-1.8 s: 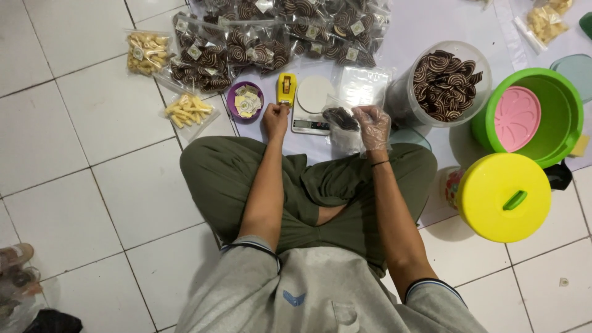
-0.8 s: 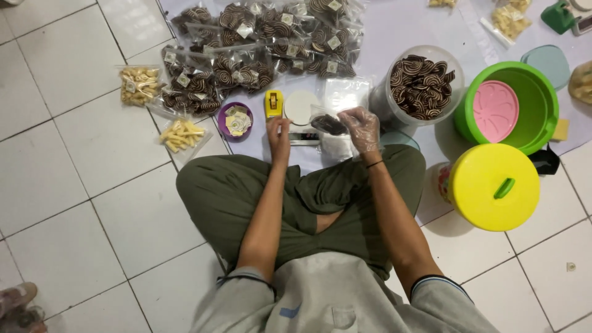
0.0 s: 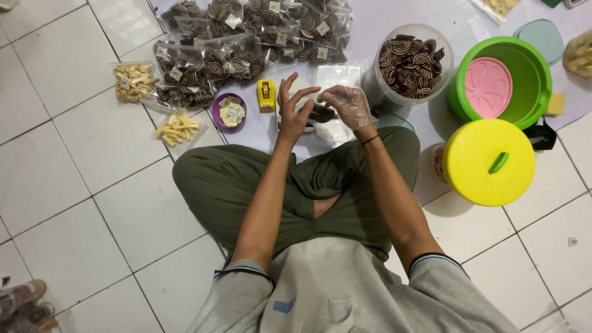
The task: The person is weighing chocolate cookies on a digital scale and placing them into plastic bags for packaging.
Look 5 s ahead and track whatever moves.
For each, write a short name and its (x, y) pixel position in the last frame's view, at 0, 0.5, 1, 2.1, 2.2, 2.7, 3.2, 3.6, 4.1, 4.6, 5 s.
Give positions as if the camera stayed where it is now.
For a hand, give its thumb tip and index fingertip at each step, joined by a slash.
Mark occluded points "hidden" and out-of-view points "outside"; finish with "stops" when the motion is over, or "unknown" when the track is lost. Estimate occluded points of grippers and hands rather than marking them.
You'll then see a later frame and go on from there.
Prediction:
left hand: (314, 98)/(319, 87) (324, 99)/(319, 91) (322, 98)/(320, 86) (321, 97)/(319, 93) (320, 98)/(318, 94) (310, 86)/(317, 84) (317, 97)/(322, 92) (325, 97)/(324, 87) (319, 89)/(322, 91) (322, 92)/(318, 80) (321, 88)/(312, 77)
right hand: (319, 94)/(319, 91) (322, 96)/(321, 92) (320, 94)/(320, 92) (322, 94)/(323, 91) (322, 94)/(324, 90) (324, 99)/(325, 96) (323, 96)/(330, 93) (324, 89)/(331, 87) (328, 86)/(333, 86) (325, 90)/(327, 86) (327, 95)/(330, 83)

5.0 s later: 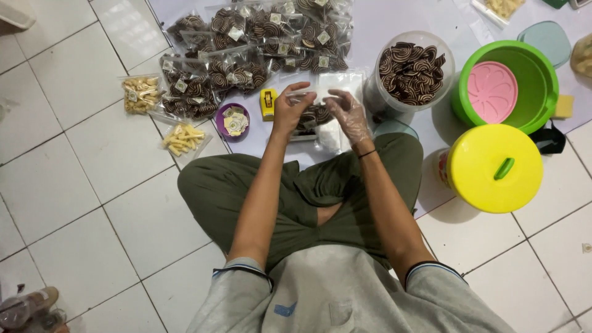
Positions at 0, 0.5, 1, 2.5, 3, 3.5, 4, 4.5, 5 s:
clear bag of chocolate swirl cookies: (315, 112) (332, 90) (352, 48) (367, 47) stops
left hand: (319, 94)/(310, 83) (333, 68)/(314, 55) (316, 82)/(313, 78) (330, 141)/(330, 130) (332, 140)/(336, 129) (334, 133)/(334, 133) (337, 134)/(334, 132) (336, 134)/(337, 136) (343, 134)/(343, 135)
right hand: (325, 101)/(329, 89) (342, 96)/(340, 92) (358, 63)/(357, 60) (335, 126)/(335, 125) (336, 126)/(339, 128) (341, 124)/(342, 124) (345, 125)/(344, 126) (343, 128)/(343, 126) (353, 130)/(350, 126)

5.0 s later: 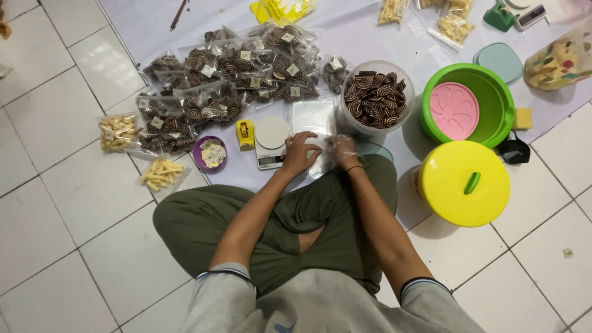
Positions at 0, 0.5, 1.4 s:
left hand: (320, 151)/(320, 152) (310, 130)/(313, 130) (250, 127)/(264, 123)
right hand: (329, 148)/(327, 144) (340, 148)/(338, 145) (311, 115)/(310, 111)

